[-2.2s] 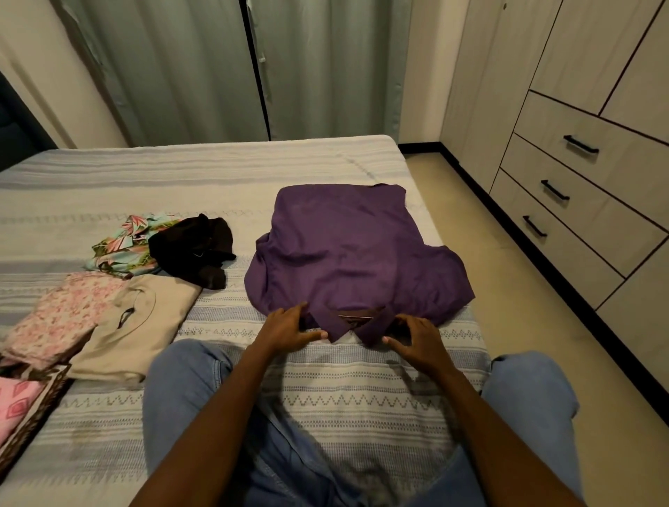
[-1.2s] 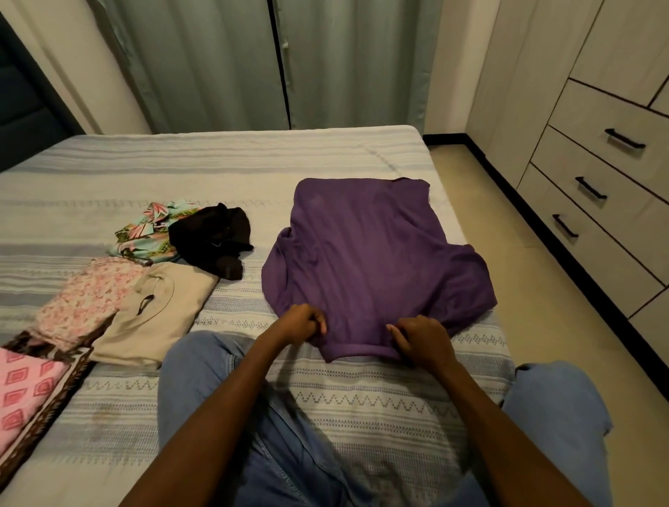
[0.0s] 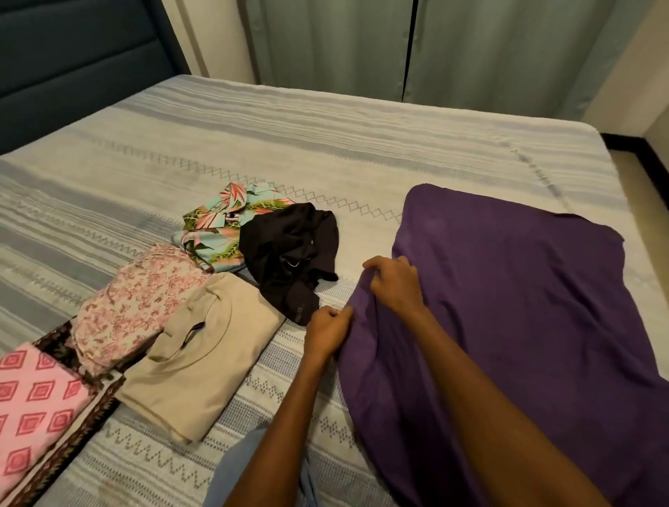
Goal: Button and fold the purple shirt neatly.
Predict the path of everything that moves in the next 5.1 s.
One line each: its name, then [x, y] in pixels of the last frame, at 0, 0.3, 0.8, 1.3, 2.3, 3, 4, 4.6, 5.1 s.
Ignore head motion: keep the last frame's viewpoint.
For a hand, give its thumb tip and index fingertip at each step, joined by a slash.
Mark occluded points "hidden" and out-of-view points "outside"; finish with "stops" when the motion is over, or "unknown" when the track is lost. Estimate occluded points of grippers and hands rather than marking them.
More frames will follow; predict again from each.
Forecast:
purple shirt: [512, 329] [515, 337] [513, 332] [516, 328] [519, 366] [526, 378] [543, 403] [535, 395] [546, 401]
left hand: [351, 309]/[346, 323] [349, 294]/[355, 306] [347, 299]/[351, 299] [297, 306]/[271, 302] [281, 331]/[269, 334] [415, 406]/[407, 398] outside outside outside
right hand: [380, 274]/[365, 268] [381, 283]/[376, 276] [385, 276]/[375, 255] [360, 285]/[353, 275] [341, 437]/[340, 426] [499, 451]/[487, 440] outside outside outside

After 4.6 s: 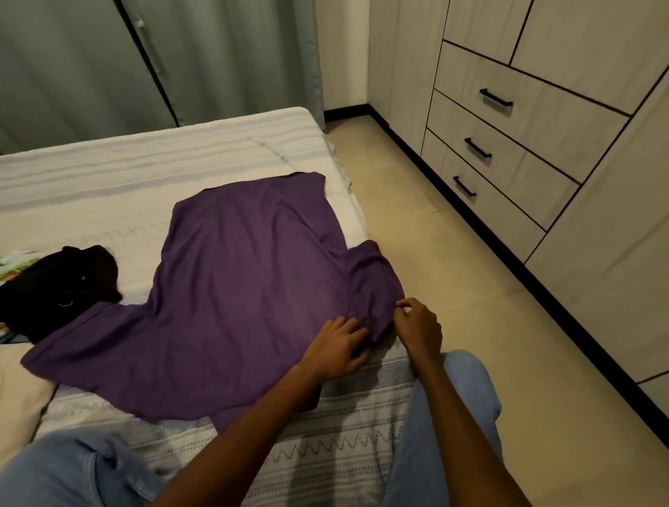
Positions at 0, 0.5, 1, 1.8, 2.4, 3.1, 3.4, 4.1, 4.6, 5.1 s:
purple shirt: [256, 287] [257, 286] [259, 285] [265, 266] [265, 264] [264, 261] [264, 269] [273, 250] [265, 244] [263, 244]
left hand: [368, 350]/[363, 340] [377, 344]/[374, 336] [357, 302]/[355, 306] [298, 200]/[299, 196] [303, 202]/[299, 195] [354, 239]/[358, 235] [302, 241]/[316, 237] [163, 234]/[158, 241] [160, 230]/[156, 235] [130, 268]/[133, 264]
right hand: [399, 311]/[399, 305] [420, 297]/[409, 294] [382, 278]/[379, 274] [318, 187]/[328, 193] [327, 171]/[334, 168] [335, 195]/[345, 201] [343, 206]/[351, 198] [191, 209]/[185, 206] [182, 199]/[177, 201] [158, 248]/[154, 248]

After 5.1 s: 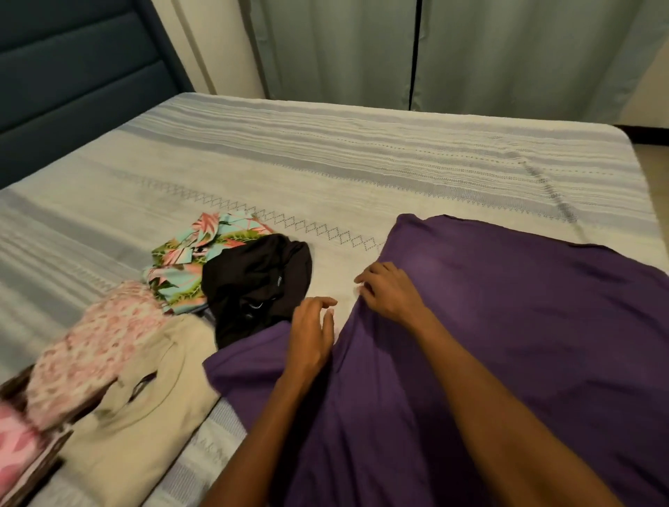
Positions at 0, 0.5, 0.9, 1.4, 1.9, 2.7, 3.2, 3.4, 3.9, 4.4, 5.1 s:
purple shirt: [512, 376] [521, 412] [516, 411] outside outside [568, 506] outside outside outside outside [556, 482]
left hand: [328, 311]/[334, 305] [233, 387]/[230, 407] [227, 381]/[231, 380] [303, 454]/[307, 443] outside outside outside outside outside outside outside
right hand: [363, 287]/[357, 282] [296, 354]/[304, 324] [292, 342]/[289, 341] [383, 378]/[378, 371] [547, 473]/[508, 457] outside outside outside outside outside [588, 496]/[591, 495]

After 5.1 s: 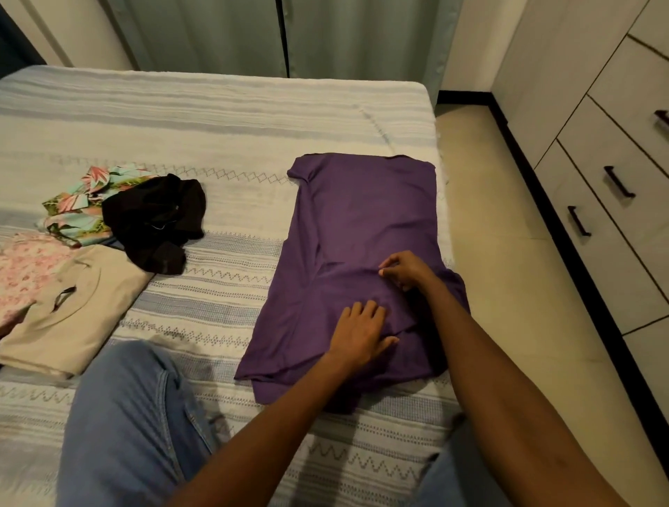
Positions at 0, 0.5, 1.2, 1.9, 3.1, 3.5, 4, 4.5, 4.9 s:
purple shirt: [361, 267] [363, 265] [362, 265] [360, 263] [362, 261] [369, 242] [366, 223] [372, 233] [367, 230]
left hand: [393, 342]/[377, 318] [400, 317]/[394, 318] [299, 311]/[301, 316] [263, 326]/[263, 351] [290, 222]/[293, 221] [285, 180]/[292, 163] [302, 143]/[298, 137] [306, 149]/[300, 153] [307, 149]/[301, 149]
right hand: [379, 272]/[383, 273] [374, 266]/[379, 271] [344, 251]/[331, 251] [321, 262]/[319, 252] [331, 215]/[326, 214] [318, 183]/[318, 176] [306, 163]/[312, 169] [330, 156]/[328, 165] [331, 157]/[335, 152]

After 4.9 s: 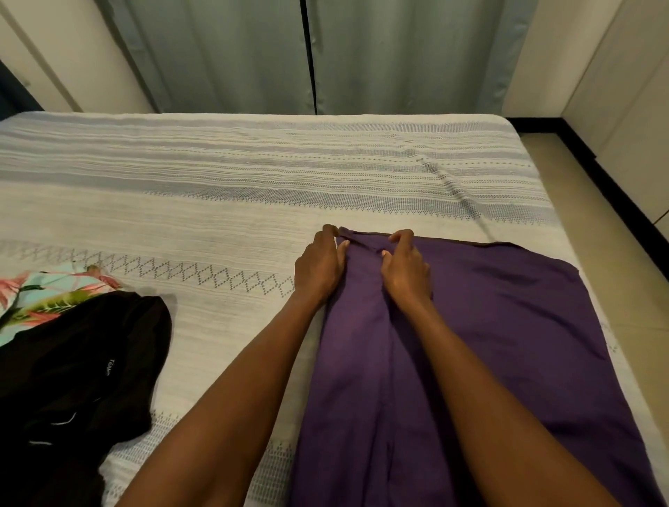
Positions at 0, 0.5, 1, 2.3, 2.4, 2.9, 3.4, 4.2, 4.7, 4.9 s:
purple shirt: [462, 402] [468, 429] outside outside outside outside outside outside outside outside
left hand: [346, 240]/[335, 237] [352, 287]/[344, 269] outside outside outside outside outside outside outside outside
right hand: [386, 252]/[392, 243] [372, 318]/[372, 302] [376, 501]/[368, 445] outside outside outside outside outside outside outside

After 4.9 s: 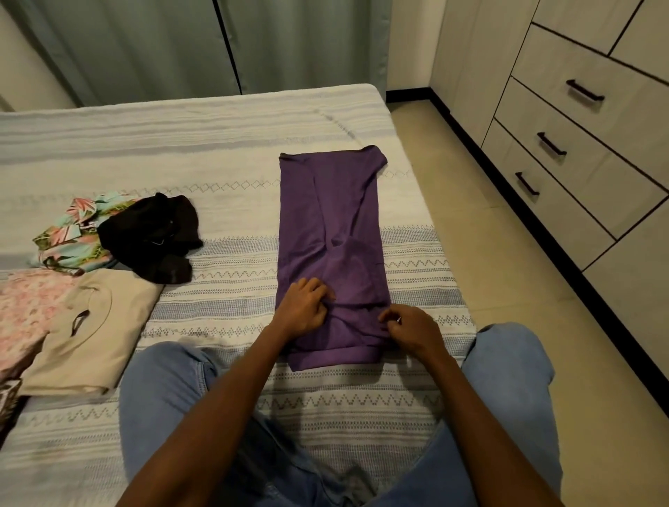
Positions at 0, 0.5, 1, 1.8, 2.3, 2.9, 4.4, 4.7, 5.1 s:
purple shirt: [331, 247] [331, 246] [333, 244] [333, 243] [329, 227] [330, 224] [333, 242] stops
left hand: [322, 307]/[328, 300] [326, 295]/[326, 296] [345, 263]/[347, 254] [344, 208]/[345, 208] [368, 180]/[356, 179] [334, 167]/[329, 181] [343, 235]/[328, 242] [337, 237]/[325, 249] [339, 274]/[315, 278]
right hand: [389, 323]/[379, 320] [379, 299]/[381, 294] [371, 270]/[369, 257] [378, 198]/[375, 193] [377, 155]/[379, 163] [360, 154]/[357, 145] [372, 236]/[386, 242] [372, 239]/[385, 246] [368, 280]/[385, 274]

